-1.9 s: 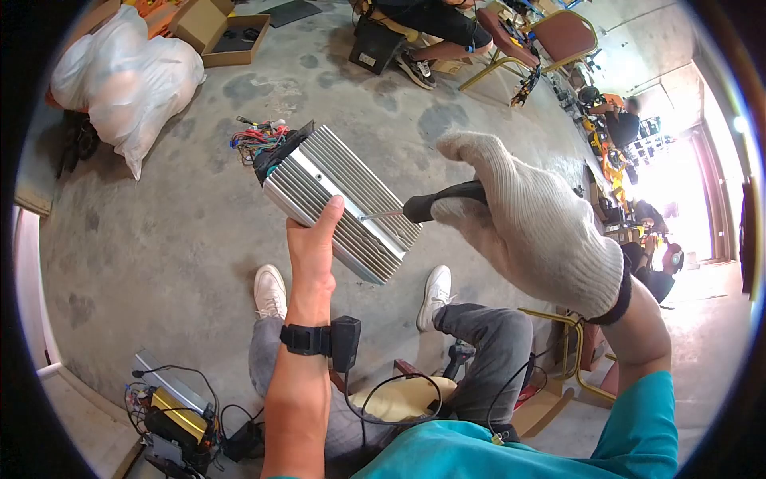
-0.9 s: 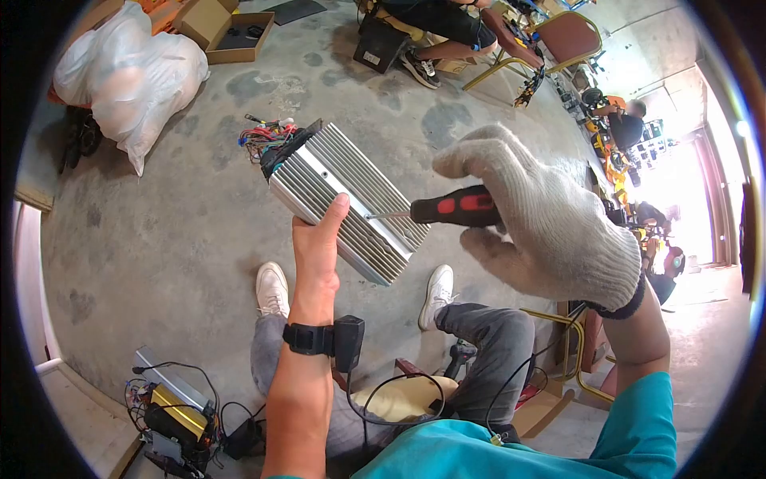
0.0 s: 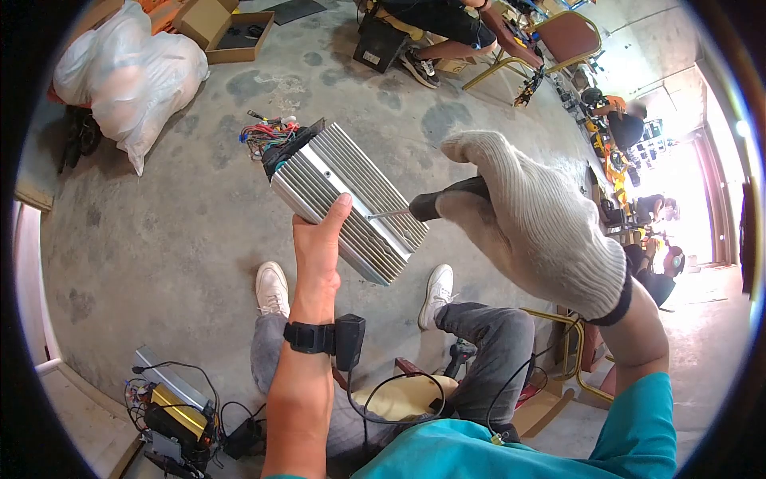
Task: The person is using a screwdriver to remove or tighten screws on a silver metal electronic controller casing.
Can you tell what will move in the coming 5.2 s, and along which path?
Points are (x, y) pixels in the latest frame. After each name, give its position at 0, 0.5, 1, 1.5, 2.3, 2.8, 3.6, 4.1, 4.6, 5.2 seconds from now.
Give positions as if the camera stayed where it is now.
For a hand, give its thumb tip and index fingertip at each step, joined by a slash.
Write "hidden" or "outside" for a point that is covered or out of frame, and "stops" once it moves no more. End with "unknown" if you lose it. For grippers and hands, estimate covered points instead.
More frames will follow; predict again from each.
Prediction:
silver finned controller with wires: (347, 200) (346, 202) (348, 202) (353, 199) (354, 198) (352, 202) (348, 205) (320, 221) (330, 253) (330, 265)
black and red screwdriver: (429, 206) (428, 210) (437, 213) (434, 223) (442, 225) (433, 227) (432, 233) (459, 239) (435, 271) (415, 272)
left hand: (342, 196)/(335, 188) (341, 197)/(331, 185) (343, 199)/(331, 186) (334, 199)/(328, 182) (336, 195)/(328, 182) (339, 196)/(328, 185) (341, 200)/(327, 185) (308, 209)/(299, 206) (333, 244)/(314, 247) (331, 261)/(315, 259)
right hand: (470, 218)/(459, 157) (467, 224)/(466, 170) (469, 232)/(467, 187) (464, 249)/(453, 199) (473, 257)/(460, 205) (470, 258)/(458, 219) (468, 262)/(449, 223) (478, 248)/(474, 246) (447, 275)/(445, 276) (425, 282)/(427, 274)

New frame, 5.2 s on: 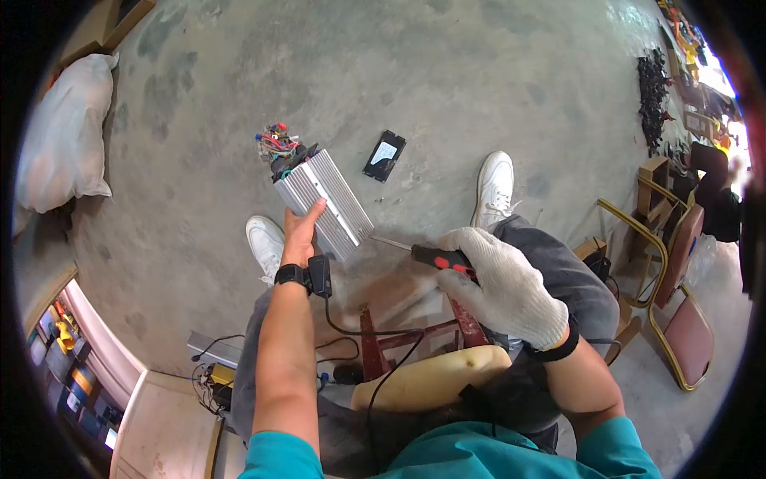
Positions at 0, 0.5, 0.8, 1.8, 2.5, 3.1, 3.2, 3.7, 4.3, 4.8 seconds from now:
silver finned controller with wires: (322, 202) (318, 206) (316, 207) (319, 225) stops
black and red screwdriver: (427, 255) (422, 259) (423, 260) (444, 232) (428, 211) (444, 229) (441, 244) (425, 268) (438, 258) (443, 259)
small metal screw: hidden hidden hidden hidden (392, 206) (384, 222) (353, 237) (280, 262) stops
left hand: (320, 199)/(303, 194) (307, 203)/(300, 204) (301, 206)/(299, 210) (252, 259)/(241, 229) (208, 262)/(205, 233) (234, 258)/(234, 229) (243, 249)/(244, 223) (263, 255)/(279, 226) (270, 254)/(282, 239) (269, 251)/(285, 243)
right hand: (447, 278)/(452, 253) (440, 283)/(444, 251) (443, 286)/(441, 254) (452, 241)/(457, 227) (431, 217)/(440, 212) (466, 240)/(469, 226) (473, 260)/(471, 236) (485, 291)/(460, 249) (500, 277)/(476, 237) (504, 277)/(481, 238)

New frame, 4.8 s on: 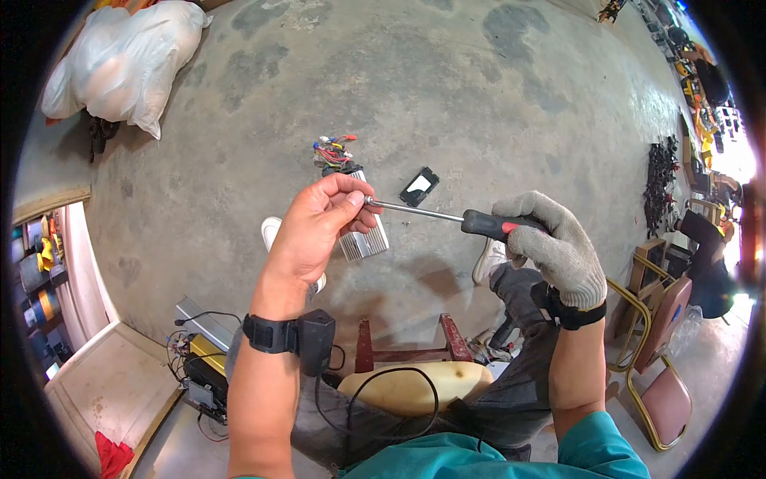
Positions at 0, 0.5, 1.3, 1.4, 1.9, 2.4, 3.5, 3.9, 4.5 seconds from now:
black and red screwdriver: (473, 222) (476, 224) (480, 223) (479, 222) (469, 212) (467, 212) (460, 209) (406, 223) (373, 215)
small metal screw: (369, 200) (370, 205) (380, 201) (378, 200) (368, 193) (372, 191) (364, 194) (342, 221) (332, 218)
left hand: (356, 191)/(368, 191) (360, 195)/(370, 197) (370, 191)/(379, 190) (370, 191)/(377, 192) (360, 183)/(366, 188) (362, 178)/(367, 183) (275, 154)/(286, 152) (220, 176)/(230, 168) (429, 277)/(421, 257)
right hand: (511, 234)/(498, 215) (512, 236)/(498, 218) (518, 236)/(504, 219) (517, 236)/(503, 219) (521, 219)/(507, 208) (515, 216)/(501, 205) (497, 218)/(487, 203) (426, 223)/(426, 214) (383, 214)/(390, 207)

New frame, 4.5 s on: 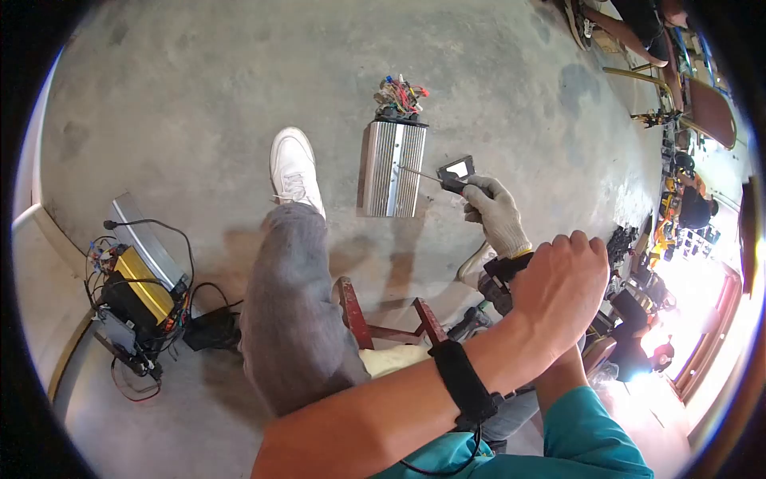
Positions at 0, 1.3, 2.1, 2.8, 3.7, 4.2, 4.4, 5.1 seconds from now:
black and red screwdriver: (448, 183) (411, 177) (407, 170) (413, 168) (412, 172) (399, 179) (400, 177) (406, 174)
left hand: (575, 273)/(579, 256) (580, 281)/(578, 268) (608, 264)/(602, 246) (620, 242)/(614, 220) (617, 231)/(610, 212) (603, 259)/(602, 233) (595, 242)/(589, 219) (594, 255)/(591, 230)
right hand: (466, 188)/(465, 184) (426, 200)/(409, 183) (414, 185)/(417, 178) (418, 167)/(420, 176) (430, 185)/(428, 168) (425, 183)/(425, 175) (424, 186)/(428, 185) (407, 185)/(416, 191)

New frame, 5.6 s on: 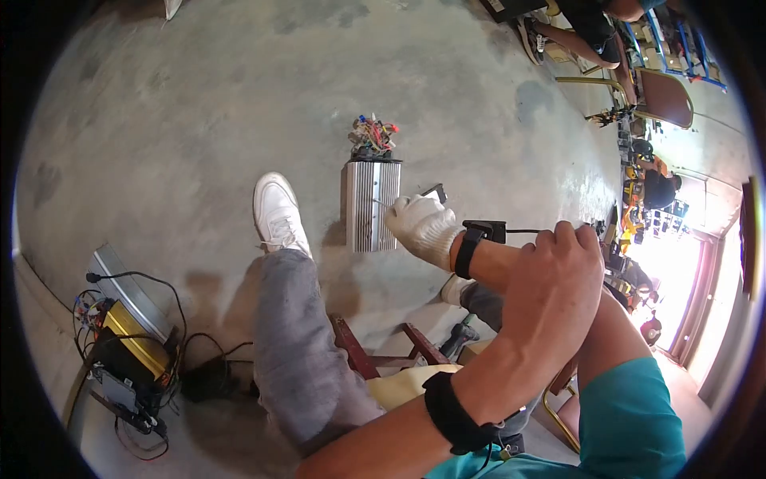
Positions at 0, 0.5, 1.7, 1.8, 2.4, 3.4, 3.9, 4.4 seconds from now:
left hand: (565, 269)/(567, 248) (562, 265)/(564, 246) (573, 231)/(570, 208) (573, 231)/(570, 207) (567, 254)/(568, 228) (571, 246)/(571, 231) (577, 251)/(575, 233) (565, 253)/(563, 227)
right hand: (402, 226)/(398, 215) (396, 215)/(401, 218) (398, 232)/(394, 220) (399, 233)/(394, 220) (389, 216)/(388, 226) (387, 213)/(390, 216) (399, 217)/(398, 212) (396, 219)/(397, 218)

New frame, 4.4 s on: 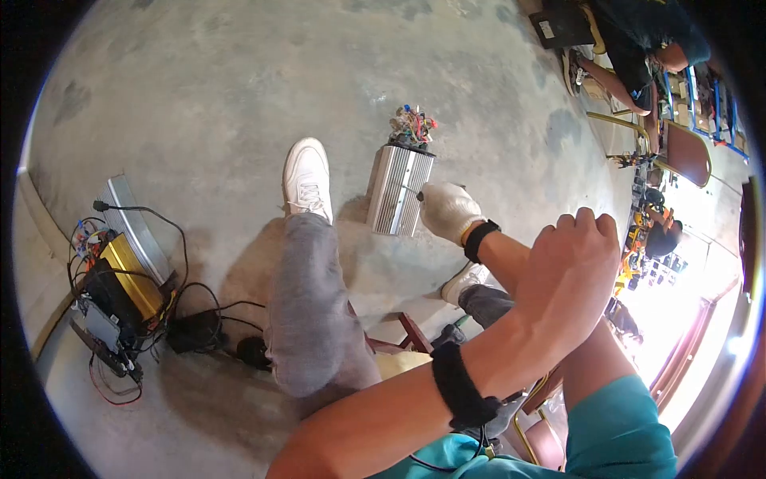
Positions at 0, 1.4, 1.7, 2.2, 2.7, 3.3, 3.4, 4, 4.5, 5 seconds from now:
silver finned controller with wires: (400, 189) (400, 189) (400, 189) (400, 189) (400, 189) (407, 195) (409, 196) (453, 167) (438, 177) (440, 175)
black and red screwdriver: (421, 196) (422, 195) (430, 201) (548, 212) (595, 250) (590, 248) (588, 248) (584, 247) (575, 237) (586, 240)
left hand: (584, 255)/(587, 233) (588, 254)/(588, 241) (583, 247)/(586, 239) (543, 187)/(532, 178) (413, 175)/(393, 160) (420, 171)/(380, 141) (419, 170)/(380, 141) (453, 178)/(417, 135) (439, 195)/(403, 160) (430, 200)/(408, 169)
right hand: (427, 205)/(427, 205) (420, 203)/(422, 204) (430, 204)/(435, 214) (557, 219)/(538, 215) (601, 265)/(586, 254) (603, 260)/(578, 254) (602, 260)/(576, 255) (593, 262)/(572, 254) (585, 252)/(564, 246) (587, 257)/(576, 249)

